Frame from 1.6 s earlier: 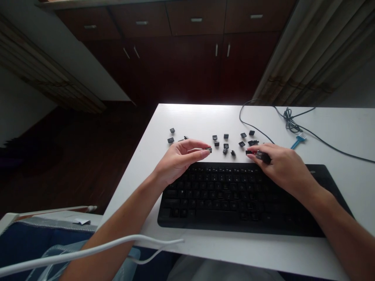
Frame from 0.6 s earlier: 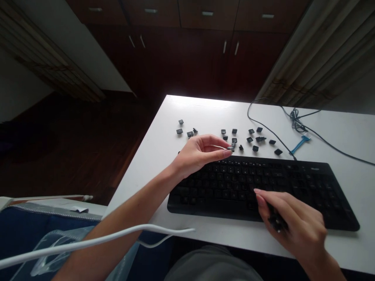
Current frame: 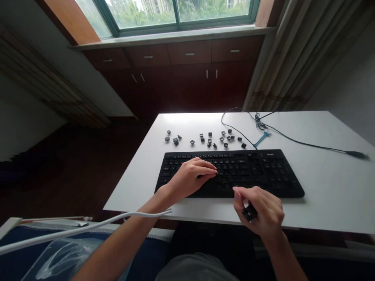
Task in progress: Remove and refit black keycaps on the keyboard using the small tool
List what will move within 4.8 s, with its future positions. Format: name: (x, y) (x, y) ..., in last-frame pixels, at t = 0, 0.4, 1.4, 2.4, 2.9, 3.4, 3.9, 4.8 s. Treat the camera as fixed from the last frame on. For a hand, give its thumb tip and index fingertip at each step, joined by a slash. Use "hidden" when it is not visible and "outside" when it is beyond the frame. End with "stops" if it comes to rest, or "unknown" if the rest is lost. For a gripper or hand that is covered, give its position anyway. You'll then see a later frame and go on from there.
small black tool: (249, 212) (253, 219) (248, 211) (228, 186) (227, 185) (228, 183) (248, 155) (227, 181)
left hand: (215, 175)/(220, 175) (215, 177)/(221, 176) (202, 180)/(207, 170) (213, 195)/(212, 176) (211, 192)/(209, 174) (208, 190)/(208, 174) (212, 192)/(211, 172) (210, 191)/(211, 172)
right hand: (238, 192)/(235, 191) (237, 199)/(236, 198) (237, 194)/(233, 194) (234, 180)/(215, 174) (228, 179)/(213, 174) (227, 178)/(213, 174) (230, 145)/(241, 168) (222, 177)/(212, 173)

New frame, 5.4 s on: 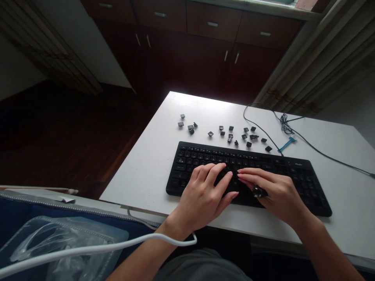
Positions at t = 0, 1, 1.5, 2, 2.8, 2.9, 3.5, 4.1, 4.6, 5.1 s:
small black tool: (260, 192) (324, 179) (286, 168) (330, 178) (244, 205) (242, 207) (237, 202) (244, 217) (240, 212) (266, 157)
left hand: (234, 195)/(233, 173) (204, 182)/(207, 169) (206, 182)/(208, 169) (206, 183)/(209, 171) (203, 186)/(206, 173) (203, 186)/(206, 173) (203, 186)/(206, 173) (202, 186)/(205, 173) (202, 186)/(205, 173) (207, 164)/(212, 151)
right hand: (252, 185)/(238, 177) (270, 156)/(281, 191) (254, 149)/(264, 180) (292, 153)/(305, 194) (232, 192)/(236, 179) (230, 193)/(234, 178) (226, 191)/(227, 176) (231, 203)/(230, 188) (228, 200)/(230, 183) (255, 153)/(255, 148)

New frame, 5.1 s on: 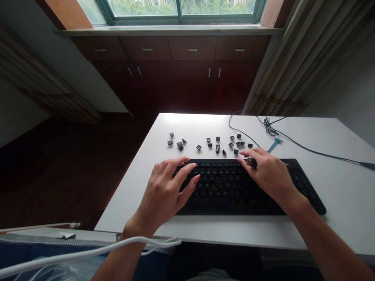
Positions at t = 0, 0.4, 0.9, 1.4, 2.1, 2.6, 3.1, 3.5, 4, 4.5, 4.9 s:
small black tool: (251, 162) (244, 150) (230, 190) (230, 192) (236, 186) (238, 191) (235, 198) stops
black keycap: (236, 152) (237, 152) (214, 184) (212, 186) (214, 183) (213, 183) (213, 186) (211, 187) (212, 183) stops
left hand: (194, 179)/(196, 166) (194, 203)/(200, 194) (197, 207)/(203, 198) (198, 207)/(201, 200) (203, 199)/(206, 187) (212, 189)/(210, 182) (211, 191)/(214, 183) (208, 192)/(211, 184) (202, 197)/(205, 186) (203, 203)/(205, 192) (203, 204)/(205, 191)
right hand: (241, 160)/(241, 155) (237, 152)/(238, 151) (218, 189)/(214, 181) (218, 190)/(213, 183) (219, 186)/(216, 181) (220, 189)/(213, 180) (229, 193)/(213, 185) (228, 195)/(211, 190) (225, 191)/(214, 188) (228, 192)/(215, 189) (223, 192)/(213, 188)

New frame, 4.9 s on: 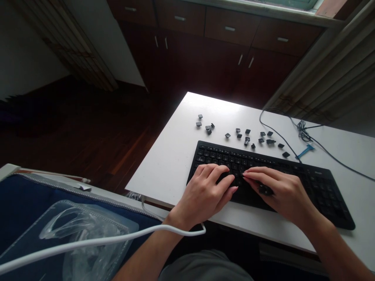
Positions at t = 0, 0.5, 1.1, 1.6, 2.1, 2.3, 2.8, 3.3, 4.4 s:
small black tool: (265, 190) (268, 188) (264, 192) (346, 176) (291, 167) (269, 164) (340, 166) hidden (318, 155)
left hand: (234, 189)/(236, 178) (233, 189)/(236, 178) (233, 189)/(236, 178) (234, 189)/(237, 178) (231, 187)/(236, 177) (231, 186)/(236, 176) (230, 187)/(237, 178) (238, 154)/(246, 146) (210, 131)/(209, 118)
right hand: (253, 183)/(244, 177) (252, 183)/(246, 172) (252, 185)/(244, 180) (312, 151)/(306, 191) (262, 150)/(275, 182) (265, 149)/(275, 179) (291, 150)/(303, 182) unknown

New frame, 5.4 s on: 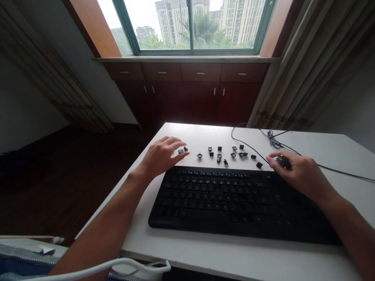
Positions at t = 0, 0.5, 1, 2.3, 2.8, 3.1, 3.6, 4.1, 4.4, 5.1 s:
small black tool: (284, 162) (281, 167) (276, 168) hidden (283, 165) (283, 164) (241, 172) (237, 174) (239, 182) (238, 194)
black keycap: hidden hidden hidden (179, 150) (206, 168) (212, 172) (217, 173) (219, 180) (219, 181) (218, 186)
left hand: (188, 153)/(187, 146) (190, 156)/(195, 148) (187, 151)/(192, 144) (179, 154)/(179, 151) (205, 172)/(206, 170) (208, 176)/(215, 173) (213, 180)/(213, 169) (218, 186)/(221, 180) (219, 186)/(218, 181) (216, 184)/(220, 182)
right hand: (269, 161)/(270, 159) (272, 167)/(264, 160) (269, 168)/(262, 162) unknown

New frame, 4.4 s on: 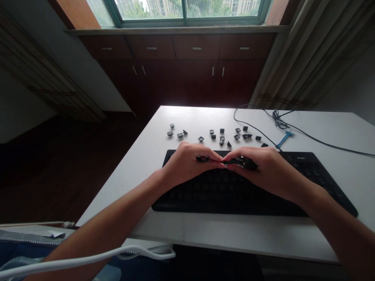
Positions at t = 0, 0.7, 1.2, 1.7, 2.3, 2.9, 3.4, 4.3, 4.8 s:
small black tool: (247, 163) (244, 175) (238, 184) (242, 179) (241, 177) (249, 170) (247, 143) (219, 134) (263, 123)
black keycap: (224, 163) (222, 168) (221, 170) (221, 170) (221, 169) hidden hidden hidden hidden
black keycap: (213, 137) (213, 137) (213, 137) (213, 137) (213, 137) (213, 137) (213, 137) (213, 137) (241, 128)
left hand: (224, 168)/(223, 163) (221, 166)/(225, 164) (221, 169)/(223, 169) (219, 163)/(220, 163) (220, 167)/(222, 167) (220, 163)/(222, 163) (203, 131)/(205, 132) (190, 120)/(191, 118) (198, 126)/(197, 124)
right hand: (233, 169)/(225, 163) (238, 175)/(227, 172) (238, 178)/(227, 178) (239, 179)/(225, 176) (239, 178)/(222, 173) (233, 173)/(239, 175) (218, 136)/(243, 166) (211, 138)/(215, 137) (243, 131)/(244, 127)

